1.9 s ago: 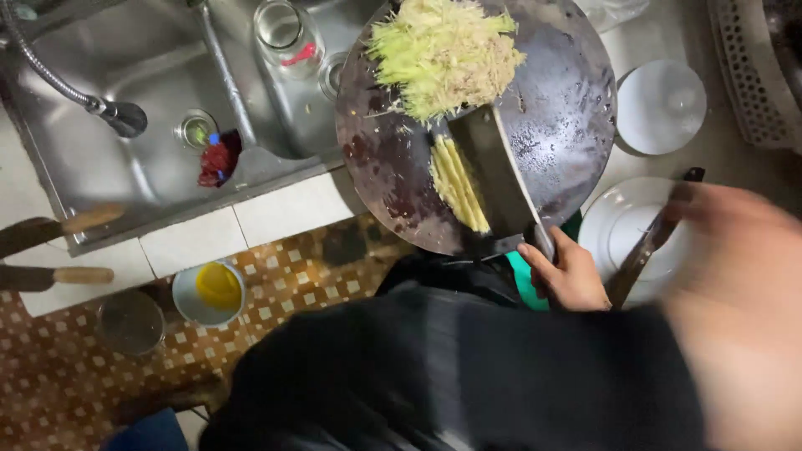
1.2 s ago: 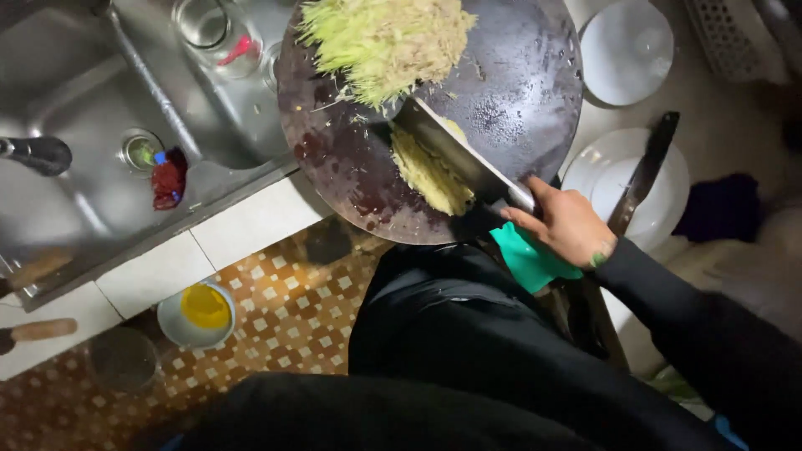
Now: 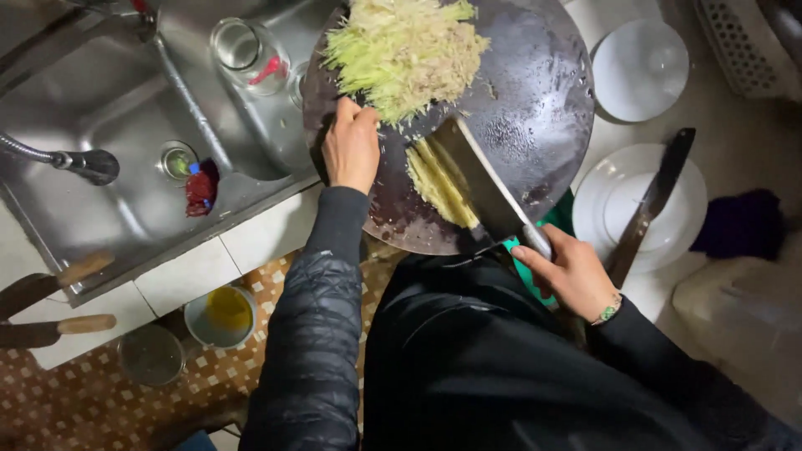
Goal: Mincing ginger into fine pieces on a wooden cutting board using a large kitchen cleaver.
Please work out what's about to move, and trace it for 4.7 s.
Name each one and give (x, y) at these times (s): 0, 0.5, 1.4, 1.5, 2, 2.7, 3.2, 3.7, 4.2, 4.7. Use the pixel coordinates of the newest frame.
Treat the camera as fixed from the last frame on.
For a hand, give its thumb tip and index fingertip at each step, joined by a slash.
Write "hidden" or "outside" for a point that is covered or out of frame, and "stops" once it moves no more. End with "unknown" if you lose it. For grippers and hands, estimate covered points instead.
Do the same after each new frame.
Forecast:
large steel cleaver: (476, 179) (492, 173) (480, 176) (479, 174) (456, 180) (465, 179) (470, 172) (466, 177) (464, 171) (465, 180)
left hand: (368, 129)/(372, 123) (396, 151)/(396, 155) (409, 160)/(408, 160) (428, 174)/(427, 172) (401, 197)/(362, 163) (371, 126)/(357, 124) (404, 201)/(354, 161) (407, 236)/(356, 163) stops

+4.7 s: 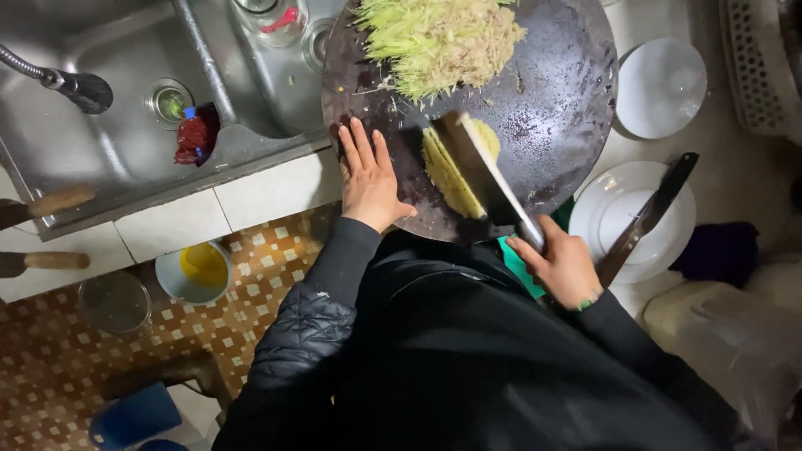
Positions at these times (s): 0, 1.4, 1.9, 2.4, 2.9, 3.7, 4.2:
large steel cleaver: (480, 170) (479, 168) (483, 168) (475, 170) (471, 170) (488, 161) (467, 186)
right hand: (511, 241)/(536, 248) (506, 246)/(532, 254) (505, 241)/(529, 249) (505, 251)/(531, 256) (502, 241)/(526, 251) (512, 240)/(535, 249) (504, 256)/(528, 257)

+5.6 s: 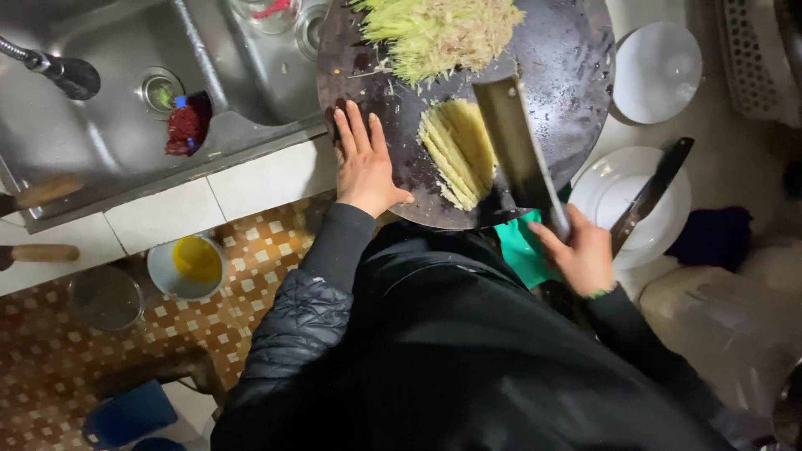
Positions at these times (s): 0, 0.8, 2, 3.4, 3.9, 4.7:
large steel cleaver: (515, 143) (519, 144) (547, 135) (548, 138) (493, 147) (479, 147)
right hand: (529, 229)/(556, 231) (525, 223)/(547, 236) (528, 220)/(545, 233) (539, 212)/(550, 227) (503, 227)/(530, 228) (504, 236)/(532, 238)

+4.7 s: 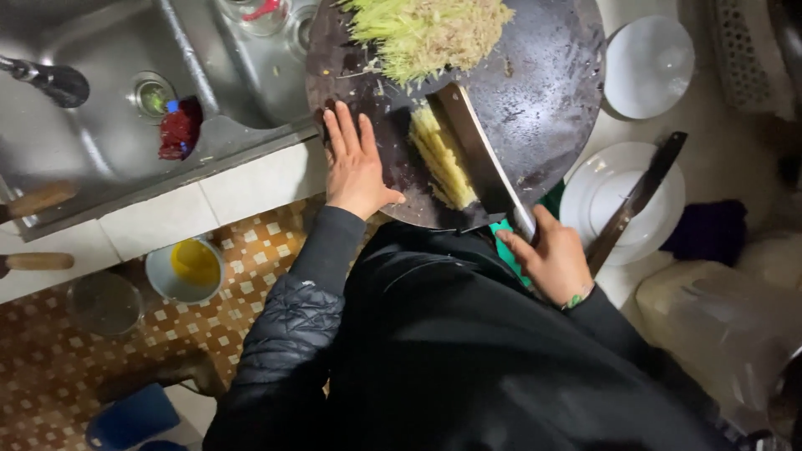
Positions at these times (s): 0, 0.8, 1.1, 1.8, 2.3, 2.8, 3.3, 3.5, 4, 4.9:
large steel cleaver: (474, 148) (479, 144) (490, 134) (497, 135) (493, 142) (499, 138) (468, 163) (461, 161) (464, 181) (484, 150)
right hand: (500, 236)/(528, 239) (501, 236)/(524, 234) (505, 224)/(532, 229) (518, 223)/(542, 228) (510, 221)/(532, 226) (519, 226)/(545, 234) (499, 240)/(524, 240) (505, 239)/(529, 241) (519, 241)/(537, 226) (515, 229)/(542, 221)

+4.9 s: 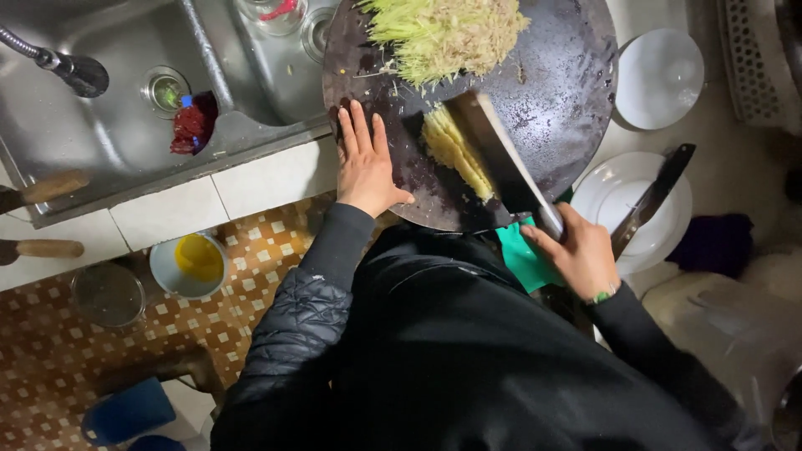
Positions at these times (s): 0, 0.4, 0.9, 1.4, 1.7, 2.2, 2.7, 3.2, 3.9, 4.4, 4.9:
large steel cleaver: (493, 153) (513, 145) (507, 148) (526, 144) (526, 156) (510, 146) (486, 149) (485, 154) (483, 149) (471, 157) (486, 151)
right hand: (522, 232)/(548, 225) (525, 227)/(547, 235) (516, 225)/(534, 238) (536, 227)/(546, 246) (529, 232)/(541, 248) (513, 226)/(528, 241) (500, 228)/(524, 233) (505, 237)/(532, 244) (507, 235)/(531, 247) (498, 232)/(522, 239) (506, 230)/(527, 242)

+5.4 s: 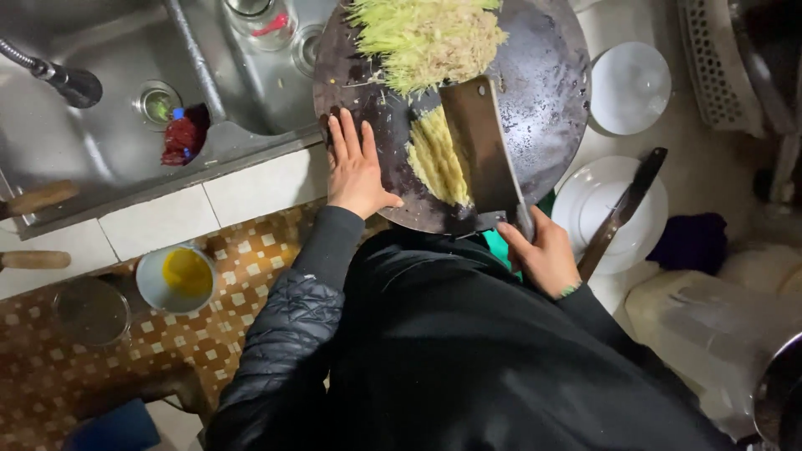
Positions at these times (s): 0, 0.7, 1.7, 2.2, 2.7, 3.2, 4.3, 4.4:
large steel cleaver: (480, 145) (489, 144) (482, 154) (460, 168) (460, 160) (479, 143) (456, 134) (462, 117)
left hand: (397, 208)/(361, 126) (397, 208)/(360, 127) (397, 208)/(361, 125) (397, 208)/(361, 126) (397, 206)/(361, 125) (395, 204)/(361, 126) (599, 68)/(593, 68) (606, 67)/(602, 63)
right hand: (492, 225)/(510, 238) (495, 224)/(514, 237) (494, 233)/(511, 243) (484, 239)/(507, 244) (487, 235)/(508, 244) (497, 228)/(518, 238) (494, 221)/(510, 220) (490, 223)/(507, 221)

